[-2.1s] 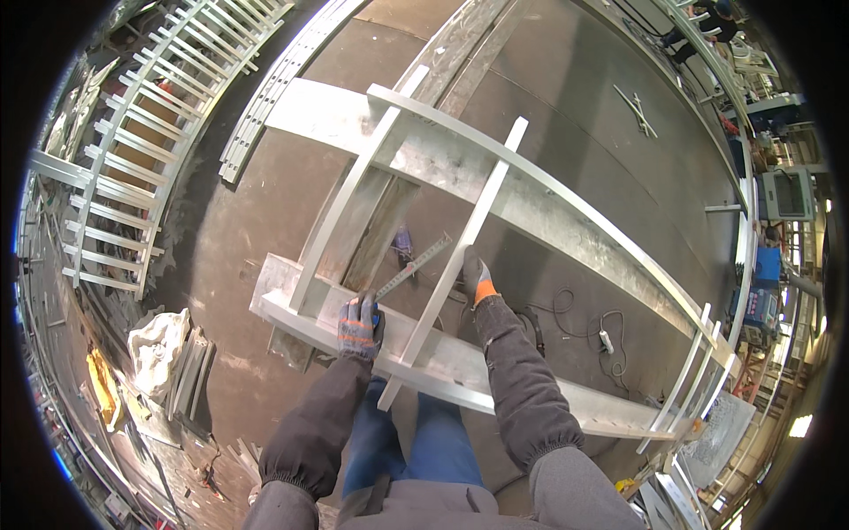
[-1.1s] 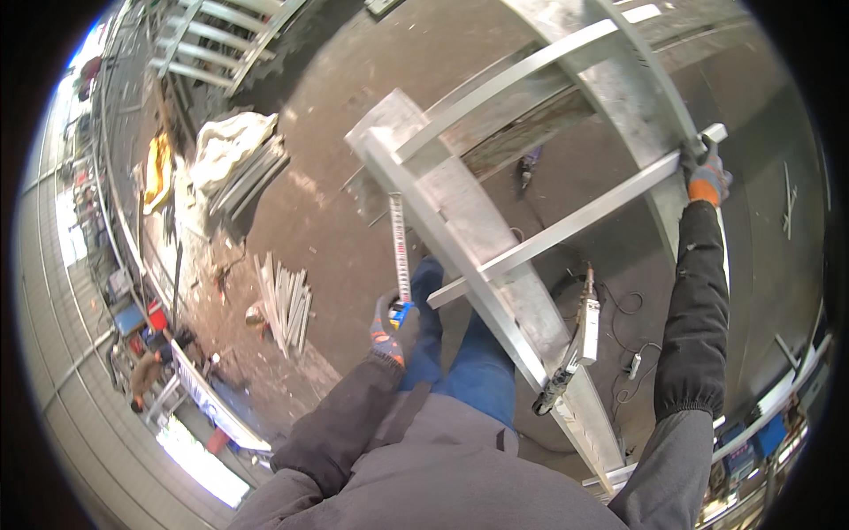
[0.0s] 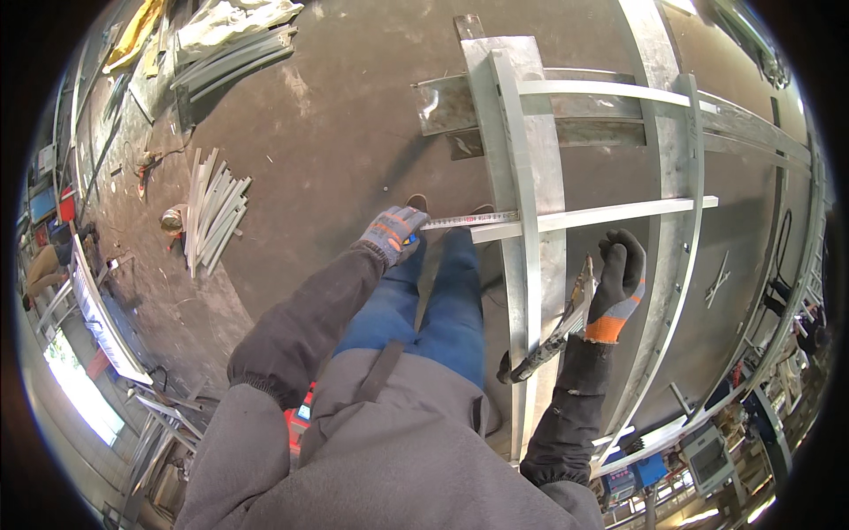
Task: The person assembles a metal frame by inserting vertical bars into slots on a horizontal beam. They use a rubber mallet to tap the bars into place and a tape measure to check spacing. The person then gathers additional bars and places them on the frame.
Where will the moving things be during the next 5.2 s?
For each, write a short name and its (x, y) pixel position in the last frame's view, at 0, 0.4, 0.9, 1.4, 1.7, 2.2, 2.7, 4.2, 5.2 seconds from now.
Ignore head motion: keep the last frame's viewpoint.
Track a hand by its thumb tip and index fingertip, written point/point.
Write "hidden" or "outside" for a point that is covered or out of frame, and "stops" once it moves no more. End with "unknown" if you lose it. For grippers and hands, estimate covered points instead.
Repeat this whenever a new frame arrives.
blue tape measure with extended blade: (414, 235) (423, 243) (423, 247) (413, 248) (410, 238) (469, 240) (464, 250) (421, 249) (433, 246)
long slotted metal rail: (525, 417) (525, 417) (528, 410) (531, 403) (533, 399) (537, 398) (537, 394) (547, 408) (519, 401)
left hand: (415, 242)/(426, 220) (421, 253)/(429, 228) (419, 255)/(430, 230) (419, 251)/(421, 227) (425, 240)/(415, 227) (455, 230)/(454, 223) (463, 235)/(459, 234) (421, 250)/(428, 232) (438, 252)/(437, 224)
right hand: (616, 252)/(616, 237) (548, 262)/(551, 253) (479, 246)/(537, 212) (475, 241)/(534, 209) (521, 252)/(560, 237) (534, 261)/(545, 254) (534, 255)/(552, 248) (524, 256)/(546, 249) (513, 278)/(542, 262)

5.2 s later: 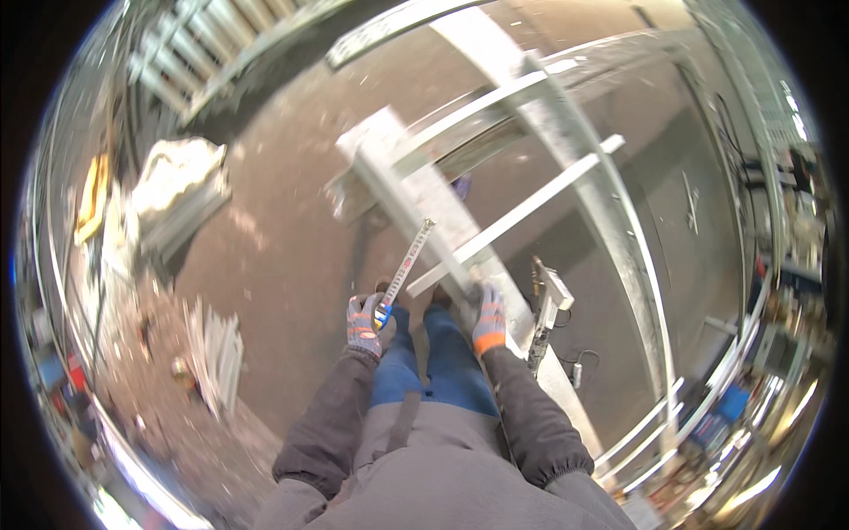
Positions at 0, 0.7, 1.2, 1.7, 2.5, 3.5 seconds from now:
blue tape measure with extended blade: (383, 314) (439, 355) (472, 402) (512, 440) (537, 499) (574, 492)
long slotted metal rail: (547, 397) (547, 397) (547, 397) (547, 397) (547, 397) (588, 466)
left hand: (390, 317)/(379, 295) (440, 365)/(445, 353) (465, 412)/(462, 397) (510, 448)/(507, 436) (540, 499)/(536, 499) (579, 490)/(577, 482)
right hand: (464, 310)/(483, 285) (369, 433)/(369, 431) (401, 474)/(397, 472) (502, 493)/(503, 489) (587, 490)/(591, 487) (593, 488)/(600, 482)

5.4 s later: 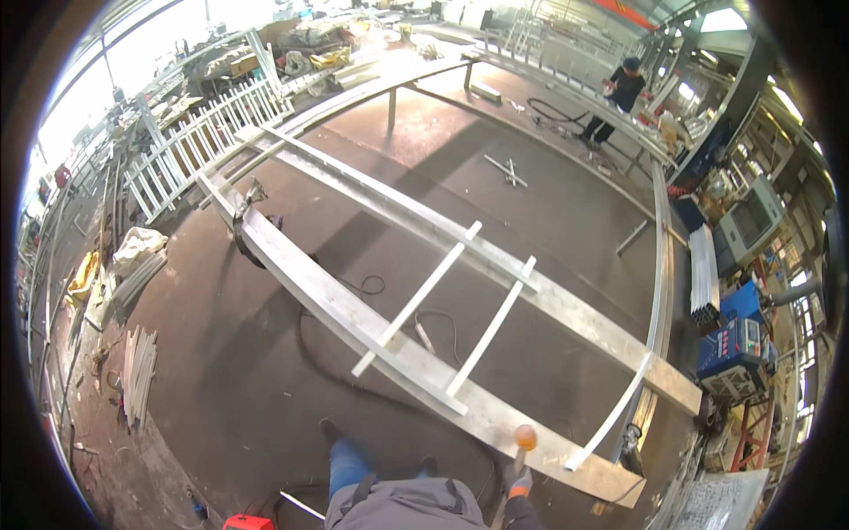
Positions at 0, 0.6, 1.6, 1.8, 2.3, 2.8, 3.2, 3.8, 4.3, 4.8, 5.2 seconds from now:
blue tape measure with extended blade: (313, 511) (246, 462) (206, 208) (223, 195) (219, 198) (215, 206) (215, 211) (213, 212) (213, 212) (199, 219) (190, 227)
orange rubber mallet: (524, 447) (300, 319) (208, 230) (199, 234) (185, 241) (218, 212) (311, 127) (306, 141) (291, 158) stops
long slotted metal rail: (289, 285) (289, 285) (289, 285) (289, 285) (272, 270) (264, 253) (255, 243) stops
left hand: (321, 496)/(312, 506) (236, 448)/(245, 458) (205, 211)/(205, 208) (221, 196)/(225, 193) (218, 199)/(222, 197) (214, 207)/(219, 203) (212, 213)/(218, 208) (208, 214)/(214, 210) (209, 214)/(215, 210) (201, 212)/(203, 219) (190, 224)/(195, 226)
right hand: (507, 467)/(516, 467) (286, 315)/(289, 308) (206, 236)/(215, 233) (196, 239)/(202, 238) (184, 245)/(190, 244) (213, 217)/(223, 218) (312, 130)/(319, 129) (309, 146)/(314, 144) (292, 166)/(299, 164) (300, 168)/(308, 160) (258, 192)/(264, 189)

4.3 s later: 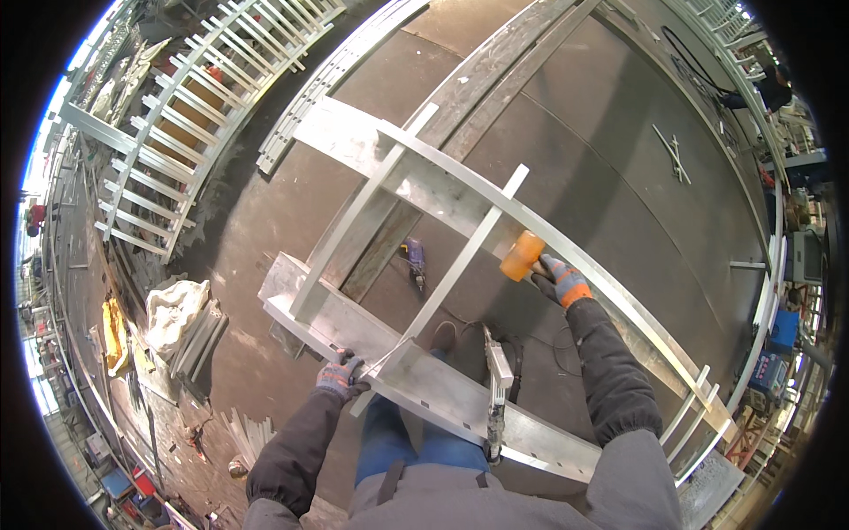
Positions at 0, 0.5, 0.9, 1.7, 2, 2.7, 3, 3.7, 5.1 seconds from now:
blue tape measure with extended blade: (365, 375) (363, 419) (351, 432) (340, 430) (342, 431) (348, 424) (347, 425) (348, 425) (357, 408)
left hand: (366, 389)/(360, 362) (356, 403)/(360, 402) (355, 435)/(354, 421) (351, 436)/(340, 418) (349, 437)/(342, 419) (356, 430)/(349, 409) (355, 431)/(349, 410) (356, 430)/(350, 412) (362, 406)/(364, 405)
right hand: (533, 278)/(539, 262) (543, 275)/(556, 256) (510, 390)/(516, 376) (455, 407)/(458, 388) (455, 404)/(460, 387) (456, 403)/(464, 387) (454, 405)/(463, 390) (450, 409)/(455, 392) (544, 288)/(557, 268)

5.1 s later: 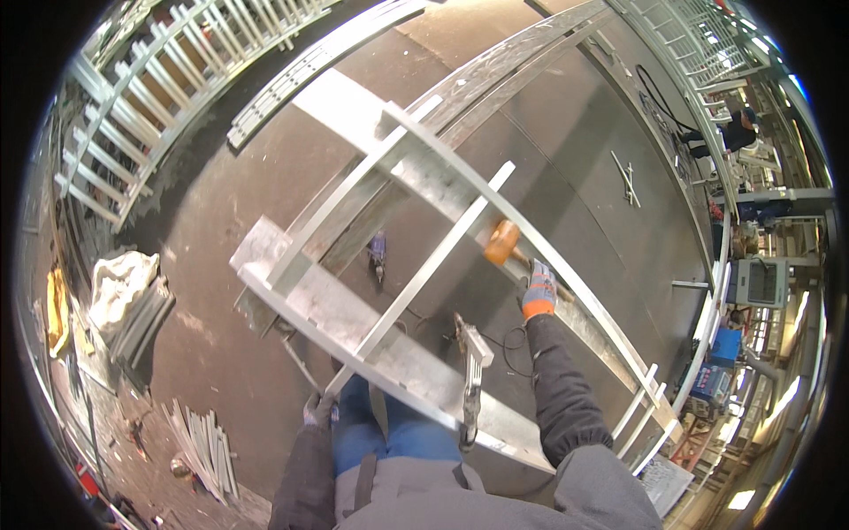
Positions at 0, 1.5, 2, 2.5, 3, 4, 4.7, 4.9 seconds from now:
blue tape measure with extended blade: (322, 395) (319, 396) (346, 322) (345, 318) (344, 320) (352, 299) (383, 262) (368, 270)
orange rubber mallet: (512, 250) (510, 236) (329, 426) (326, 401) (297, 463) (492, 390) (490, 365) (489, 366)
welding gun with black hose: (475, 352) (475, 352) (475, 352) (475, 352) (475, 352) (475, 352) (491, 379) (486, 387)
long slotted metal rail: (501, 447) (501, 447) (497, 435) (500, 435) (497, 432) (487, 427) (496, 446) (481, 441)
left hand: (328, 392)/(329, 392) (326, 397)/(323, 398) (346, 335)/(347, 312) (345, 330)/(352, 308) (340, 330)/(347, 309) (355, 308)/(354, 288) (382, 272)/(380, 269) (371, 279)/(367, 275)
right hand: (518, 276)/(530, 259) (513, 261)/(519, 259) (353, 448)/(351, 430) (328, 430)/(335, 427) (323, 471)/(326, 461) (476, 406)/(480, 405) (477, 378)/(482, 382) (475, 381)/(478, 387)

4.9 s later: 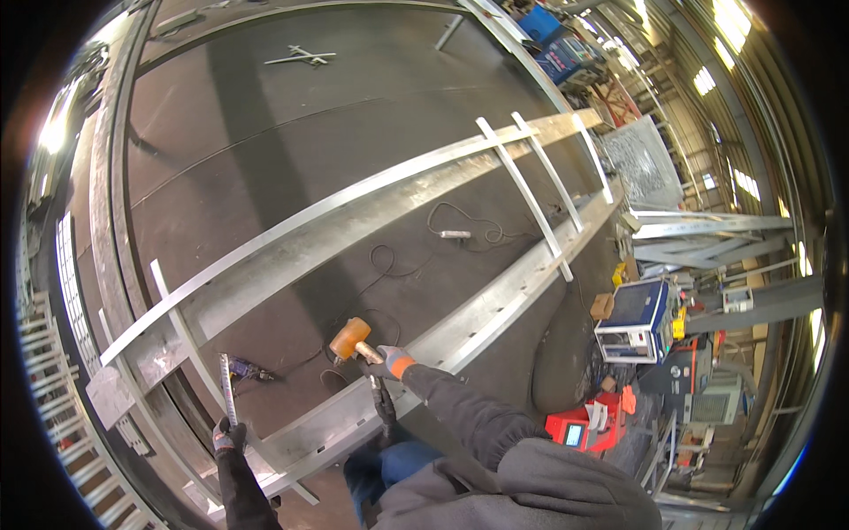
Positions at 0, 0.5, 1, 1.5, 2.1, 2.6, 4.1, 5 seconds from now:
blue tape measure with extended blade: (232, 424) (236, 419) (269, 445) (339, 491) (339, 478) (310, 470) (279, 443) (271, 418)
orange rubber mallet: (358, 344) (345, 355) (379, 322) (539, 365) (514, 353) (507, 326) (316, 192) (267, 281)
welding gun with black hose: (370, 367) (360, 368) (378, 350) (498, 334) (471, 308) (468, 308) hidden (470, 337)
long slotted metal rail: (431, 391) (441, 374) stops
long slotted metal rail: (325, 205) (325, 205) (325, 205) (325, 205) (325, 205) (325, 205) (330, 228) (300, 219)
left hand: (240, 425)/(238, 425) (242, 425)/(237, 423) (275, 449)/(252, 438) (346, 484)/(332, 476) (349, 474)/(334, 471) (320, 463)/(314, 465) (283, 438)/(281, 439) (276, 411)/(269, 415)
right hand: (365, 369)/(379, 360) (363, 375)/(363, 362) (372, 342)/(376, 334) (523, 388)/(522, 376) (507, 373)/(504, 360) (505, 347)/(509, 334) (311, 218)/(327, 207) (291, 279)/(276, 262)

